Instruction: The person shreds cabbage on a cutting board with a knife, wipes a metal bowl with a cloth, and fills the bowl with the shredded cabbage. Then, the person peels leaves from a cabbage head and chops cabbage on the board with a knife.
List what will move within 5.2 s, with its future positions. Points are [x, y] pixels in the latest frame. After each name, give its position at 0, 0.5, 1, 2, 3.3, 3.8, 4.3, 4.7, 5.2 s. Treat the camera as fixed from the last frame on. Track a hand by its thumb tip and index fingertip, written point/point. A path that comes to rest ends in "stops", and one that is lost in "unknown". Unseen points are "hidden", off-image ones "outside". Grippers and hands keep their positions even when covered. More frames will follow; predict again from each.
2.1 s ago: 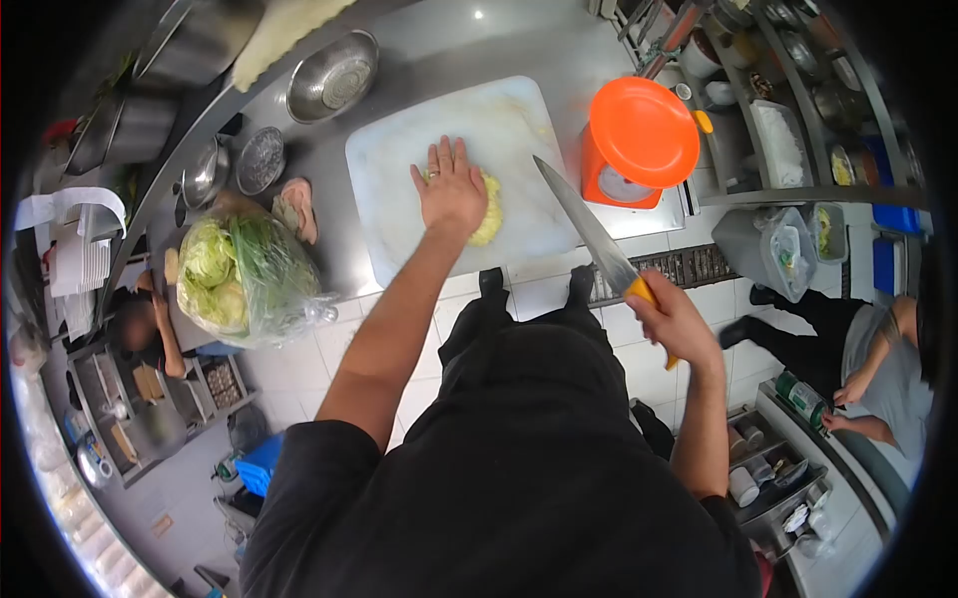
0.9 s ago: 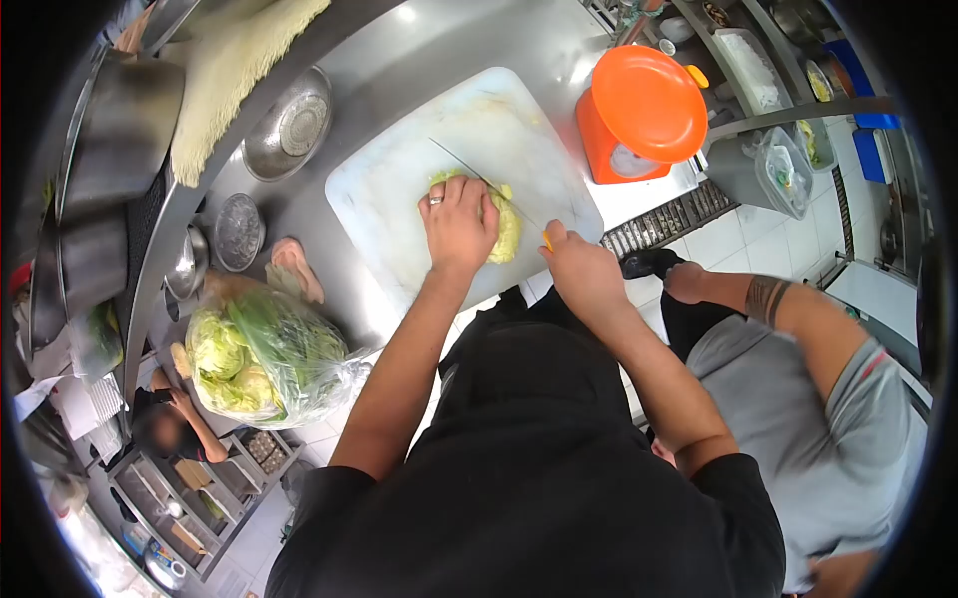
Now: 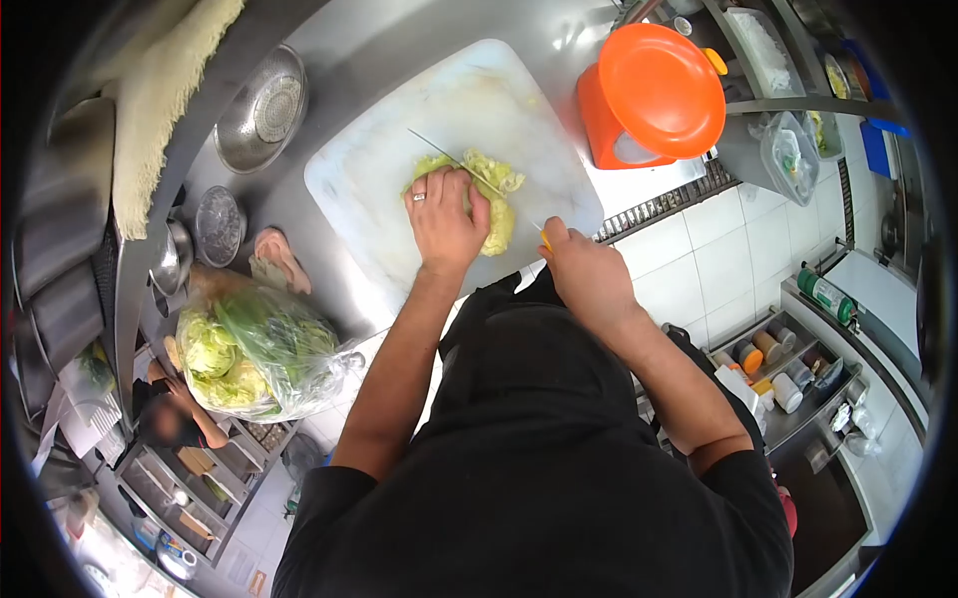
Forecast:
knife with yellow handle: [491, 188] [485, 188] [477, 181] [475, 182] [484, 204] [483, 205] [489, 210] [468, 187] [465, 189]
left hand: [473, 189]/[469, 179] [470, 188]/[466, 180] [466, 191]/[463, 183] [461, 193]/[457, 186] [459, 196]/[454, 191] stops
right hand: [543, 253]/[560, 242] [537, 246]/[553, 239] [522, 232]/[537, 223] [523, 226]/[536, 217] [538, 259]/[552, 252] [541, 262]/[553, 252] [549, 269]/[562, 260] [520, 229]/[530, 219] [514, 233]/[526, 226]

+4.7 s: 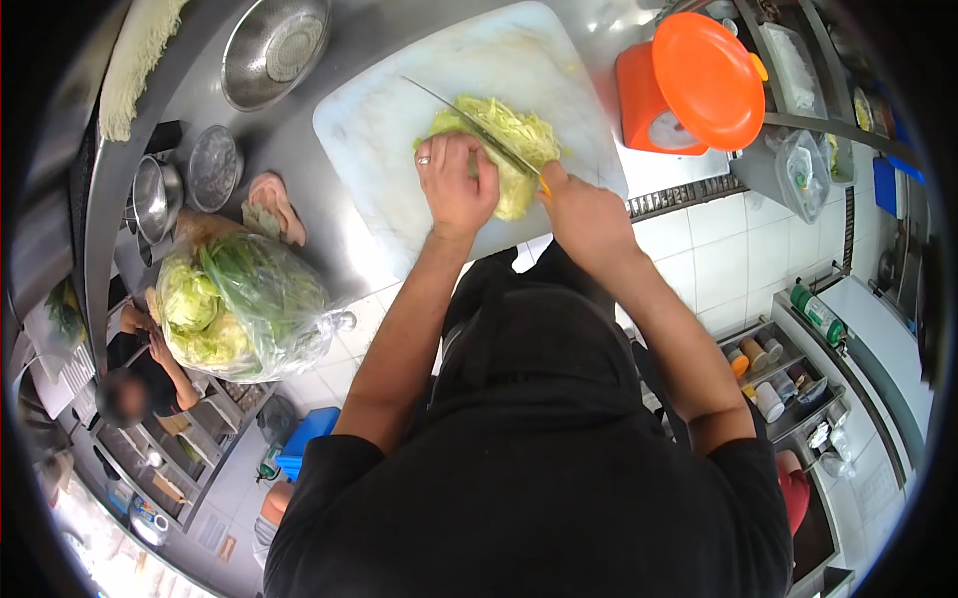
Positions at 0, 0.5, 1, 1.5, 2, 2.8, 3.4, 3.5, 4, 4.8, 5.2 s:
knife with yellow handle: [495, 144] [491, 146] [496, 156] [507, 169] [488, 146] [484, 146] [496, 155] [499, 163] [490, 154] [502, 173] [496, 154]
right hand: [546, 194]/[558, 186] [537, 199]/[551, 193] [543, 223]/[559, 214] [559, 243]/[575, 235] [531, 205]/[547, 196] [534, 208]/[551, 198] [540, 210]/[558, 197] [549, 229]/[568, 215] [536, 204]/[552, 191] [550, 239]/[568, 224] [533, 208]/[552, 190]

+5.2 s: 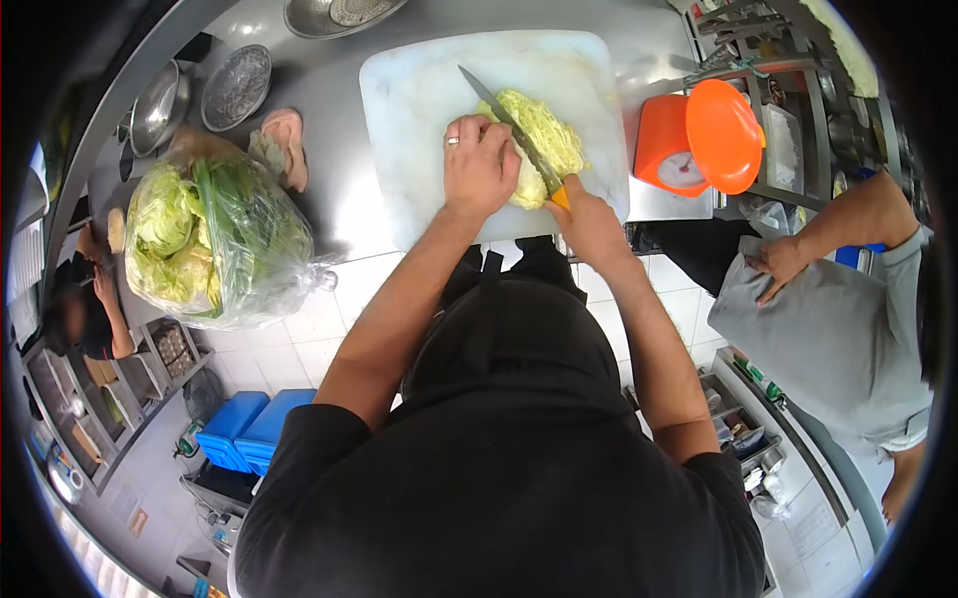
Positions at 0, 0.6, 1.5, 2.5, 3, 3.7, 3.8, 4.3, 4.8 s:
knife with yellow handle: [530, 149] [551, 160] [556, 166] [549, 163] [556, 179] [540, 179] [532, 161] [532, 166] [540, 186]
left hand: [511, 146]/[508, 134] [529, 172]/[527, 151] [526, 174]/[528, 163] [529, 171]/[533, 162] [525, 173]/[532, 164] [519, 171]/[529, 159] [519, 166]/[528, 154] [521, 169]/[524, 159] [515, 164]/[520, 154]
right hand: [551, 205]/[570, 194] [572, 216]/[590, 209] [579, 222]/[598, 217] [570, 220]/[591, 214] [569, 236]/[590, 230] [548, 236]/[567, 234] [547, 222]/[567, 219] [544, 230]/[562, 229] [554, 249]/[571, 247]

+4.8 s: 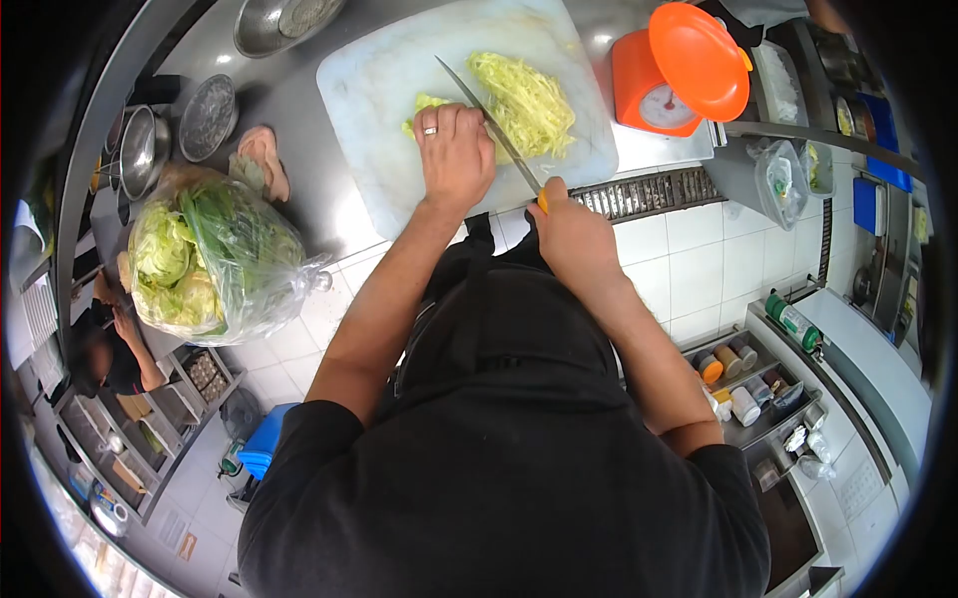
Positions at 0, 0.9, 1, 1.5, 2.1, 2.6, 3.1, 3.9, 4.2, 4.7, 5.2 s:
knife with yellow handle: [509, 147] [496, 138] [496, 146] [484, 128] [492, 149] [490, 148] [486, 152] [464, 130] [466, 130] [477, 151] [462, 135]
pale green cabbage piece: [455, 133] [450, 133] [449, 133] [448, 135] [441, 136] [438, 138] [438, 139] [436, 138] stops
left hand: [479, 130]/[481, 119] [470, 132]/[472, 122] [470, 130]/[471, 118] [465, 138]/[464, 130] [462, 130]/[459, 118] [456, 130]/[455, 119] [455, 131]/[453, 119] [457, 130]/[453, 120] [451, 137]/[448, 130] [444, 151]/[444, 133] [445, 144]/[441, 131]
right hand: [536, 210]/[554, 206] [525, 198]/[545, 193] [526, 207]/[545, 201] [510, 186]/[530, 179] [520, 209]/[539, 203] [522, 211]/[541, 203] [518, 213]/[541, 205] [490, 194]/[509, 186] [491, 189]/[511, 180] [510, 213]/[533, 203] [489, 198]/[508, 189]

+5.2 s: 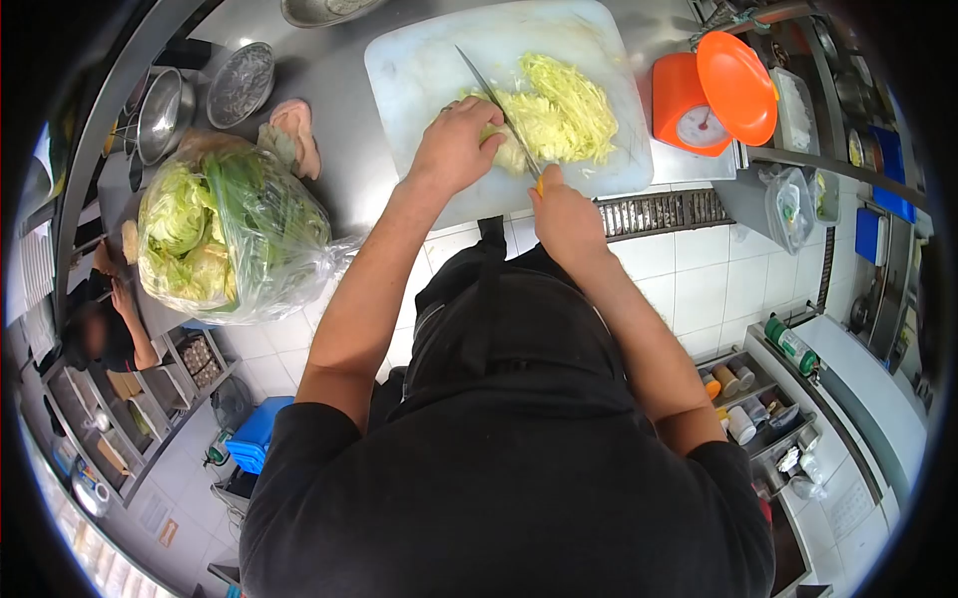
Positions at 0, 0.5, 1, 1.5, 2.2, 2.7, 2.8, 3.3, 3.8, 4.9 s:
left hand: [497, 136]/[494, 123] [497, 133]/[488, 124] [493, 131]/[487, 125] [489, 130]/[485, 124] [486, 138]/[490, 125] [482, 128]/[485, 114] [484, 125]/[484, 111] [483, 128]/[477, 114] [479, 125]/[478, 113] [476, 125]/[470, 113]
right hand: [535, 195]/[552, 188] [551, 214]/[570, 206] [550, 207]/[570, 199] [536, 180]/[556, 172] [524, 182]/[546, 173] [557, 194]/[578, 183] [556, 197]/[578, 187] [548, 202]/[567, 192] [538, 164]/[558, 153] [522, 188]/[544, 177]

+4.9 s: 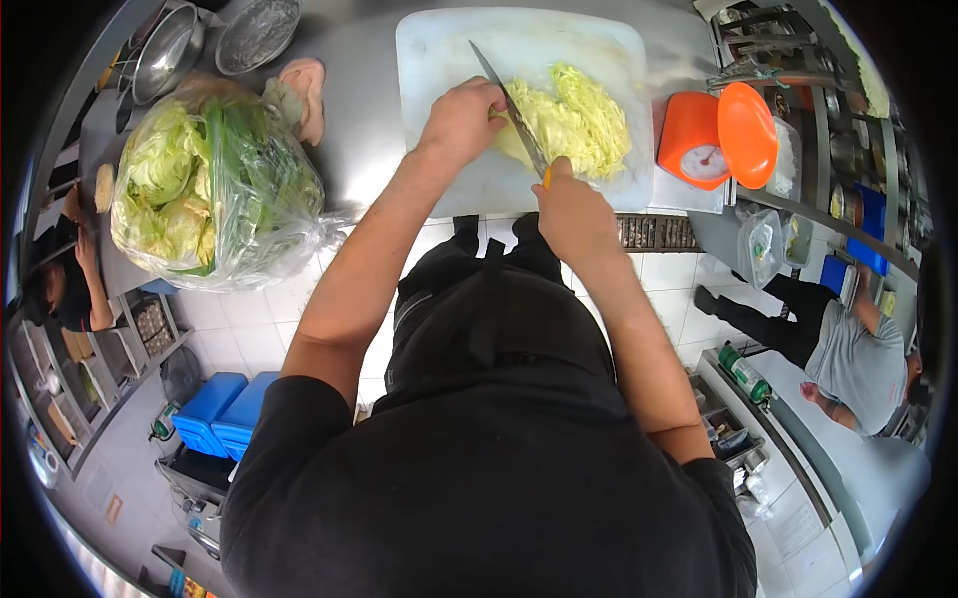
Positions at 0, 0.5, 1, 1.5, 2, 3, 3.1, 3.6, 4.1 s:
knife with yellow handle: [522, 129] [520, 129] [523, 128] [516, 123] [514, 120] [505, 125] [503, 124] [499, 129] [491, 114]
pale green cabbage piece: [498, 126] [495, 124] [494, 122] [489, 120] [488, 123] [482, 121] [481, 123] [479, 132] [474, 127]
left hand: [498, 121]/[495, 108] [494, 118]/[493, 108] [491, 109]/[490, 105] [486, 111]/[490, 108] [485, 115]/[486, 109] [463, 121]/[464, 93] [475, 120]/[473, 95] [467, 129]/[464, 103] [467, 128]/[471, 114]
right hand: [537, 191]/[559, 183] [536, 189]/[556, 184] [537, 182]/[560, 177] [530, 177]/[552, 171] [528, 170]/[548, 166] [525, 181]/[545, 169] [524, 182]/[544, 171] [526, 190]/[545, 177] [515, 161]/[534, 153]

